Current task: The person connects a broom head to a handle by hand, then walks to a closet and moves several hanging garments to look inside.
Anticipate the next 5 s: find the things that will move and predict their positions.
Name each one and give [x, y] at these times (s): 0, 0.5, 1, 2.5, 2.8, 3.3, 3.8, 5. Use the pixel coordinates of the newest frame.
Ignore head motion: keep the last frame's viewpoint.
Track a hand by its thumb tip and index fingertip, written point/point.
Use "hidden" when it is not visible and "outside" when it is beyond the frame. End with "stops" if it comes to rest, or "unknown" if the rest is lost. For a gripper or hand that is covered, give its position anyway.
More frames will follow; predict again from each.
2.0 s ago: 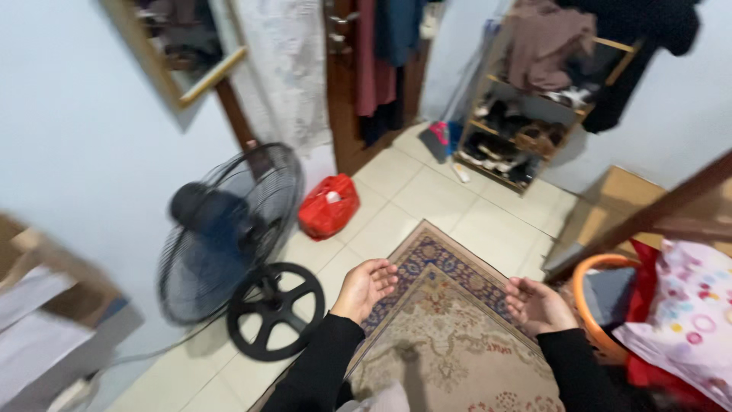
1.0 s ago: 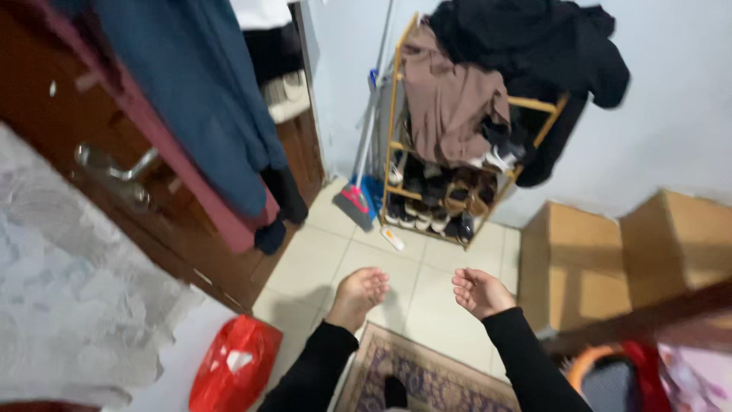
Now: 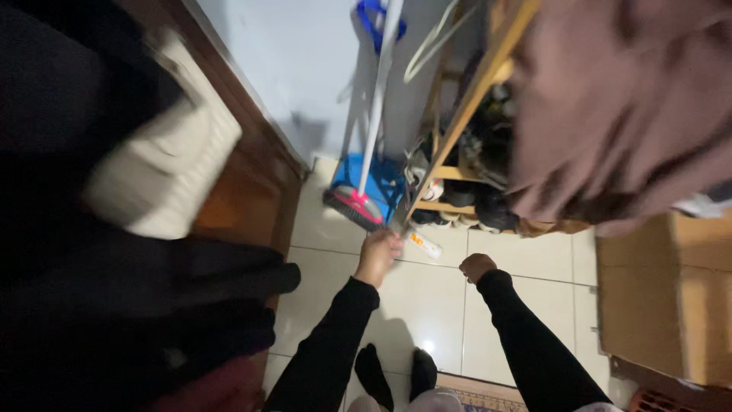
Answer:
broom with grey handle and pink head: [379, 103] [379, 103] [390, 68] [569, 295] outside outside outside hidden
small white and orange brush: [423, 244] [423, 244] [432, 260] hidden hidden hidden hidden hidden
left hand: [392, 239]/[397, 238] [379, 148]/[354, 128] [372, 119]/[365, 118] unknown
right hand: [467, 276]/[465, 273] [453, 276]/[447, 272] [428, 284]/[428, 283] outside/[668, 383] outside outside outside unknown

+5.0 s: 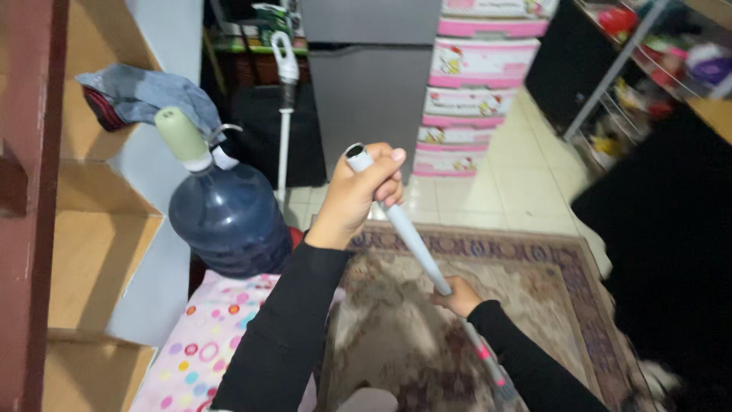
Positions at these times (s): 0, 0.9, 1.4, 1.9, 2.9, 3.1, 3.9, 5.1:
broom with grey handle and pink head: [441, 286] [322, 120] [338, 133] [365, 166] [408, 209] [420, 204] [461, 242] [391, 249]
left hand: [399, 154]/[391, 176] [286, 7]/[290, 29] [333, 67]/[341, 83] [385, 93]/[392, 102] [448, 117]/[460, 125] [492, 112]/[502, 128] [607, 185]/[593, 192] [410, 182]/[408, 185]
right hand: [429, 299]/[439, 301] [319, 163]/[329, 163] [339, 176]/[331, 176] [356, 208]/[352, 214] [397, 268]/[391, 264] [396, 261]/[396, 261] [420, 290]/[418, 293] [387, 305]/[378, 306]

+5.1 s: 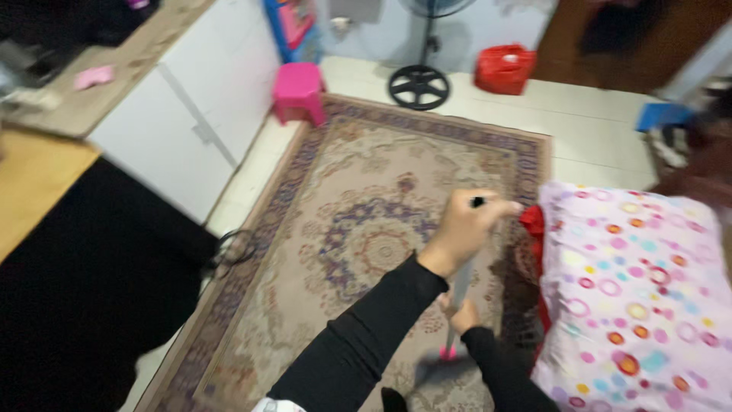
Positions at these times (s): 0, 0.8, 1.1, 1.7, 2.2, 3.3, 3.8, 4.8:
broom with grey handle and pink head: [459, 295] outside outside outside [233, 378] outside [109, 353] [145, 235]
left hand: [511, 205]/[504, 222] outside outside outside [178, 370]/[171, 402] outside outside outside
right hand: [438, 297]/[445, 303] outside outside [293, 383]/[303, 369] outside outside [167, 346]/[179, 332] [194, 257]/[200, 247]

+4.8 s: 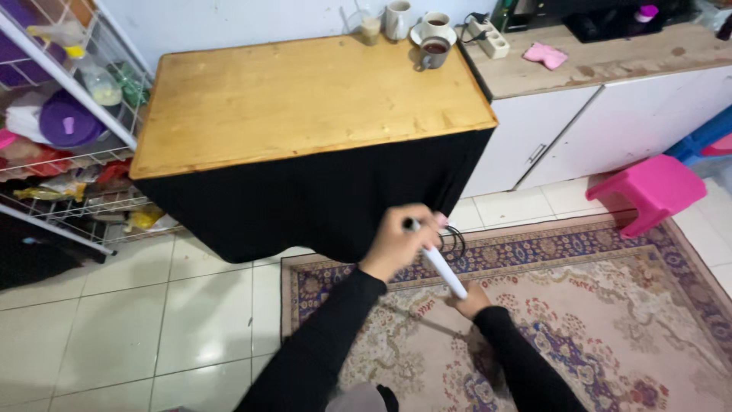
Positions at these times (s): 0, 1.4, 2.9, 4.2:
broom with grey handle and pink head: [456, 288] [453, 222] [639, 199] [623, 215]
left hand: [443, 213]/[433, 233] [582, 127]/[562, 137] outside outside
right hand: [444, 300]/[455, 297] [428, 243]/[433, 234] [581, 224]/[595, 231] [567, 242]/[570, 241]

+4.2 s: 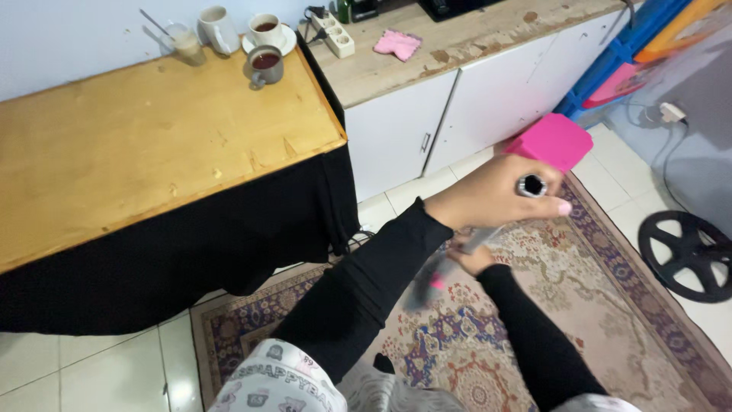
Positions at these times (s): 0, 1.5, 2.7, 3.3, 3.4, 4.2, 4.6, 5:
broom with grey handle and pink head: [475, 240] [492, 242] [481, 131] [557, 166] [561, 159] [700, 281] [664, 367] [603, 403]
left hand: [565, 211]/[539, 205] [585, 144]/[552, 167] [611, 14]/[585, 31] [619, 32]/[586, 59] [666, 15]/[643, 38] outside outside outside
right hand: [448, 255]/[452, 252] [458, 255]/[469, 258] [451, 165]/[459, 163] [528, 203]/[535, 206] [520, 199]/[527, 208] [639, 297]/[650, 301] [580, 381]/[581, 379] [561, 391]/[544, 397]

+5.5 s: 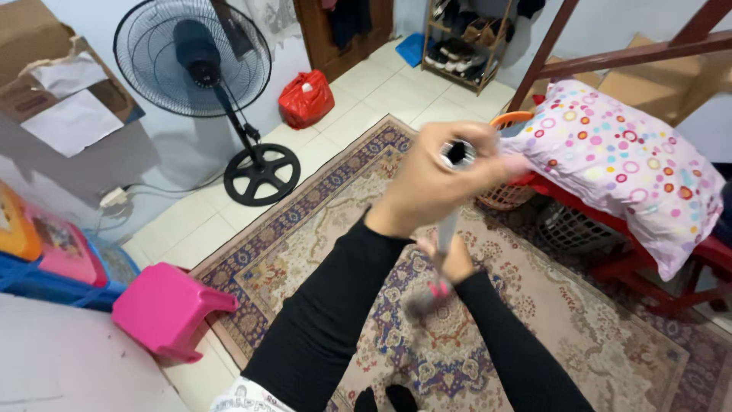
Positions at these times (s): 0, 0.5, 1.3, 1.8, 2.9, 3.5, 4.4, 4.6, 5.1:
broom with grey handle and pink head: [445, 240] [447, 271] [615, 358] [629, 278] [563, 196] [598, 293] [686, 248] [704, 306] [651, 147]
left hand: [510, 173]/[485, 187] [498, 204]/[479, 217] [648, 261]/[627, 273] outside [687, 161]/[651, 163] [629, 209]/[607, 223] outside/[729, 141] [724, 217]/[708, 233] outside
right hand: [422, 242]/[436, 252] [426, 274]/[440, 285] [568, 365]/[583, 370] [512, 258]/[526, 265] [479, 186]/[483, 189] [557, 326]/[573, 324] [631, 283]/[640, 286] [654, 335]/[655, 327] [540, 177]/[554, 178]

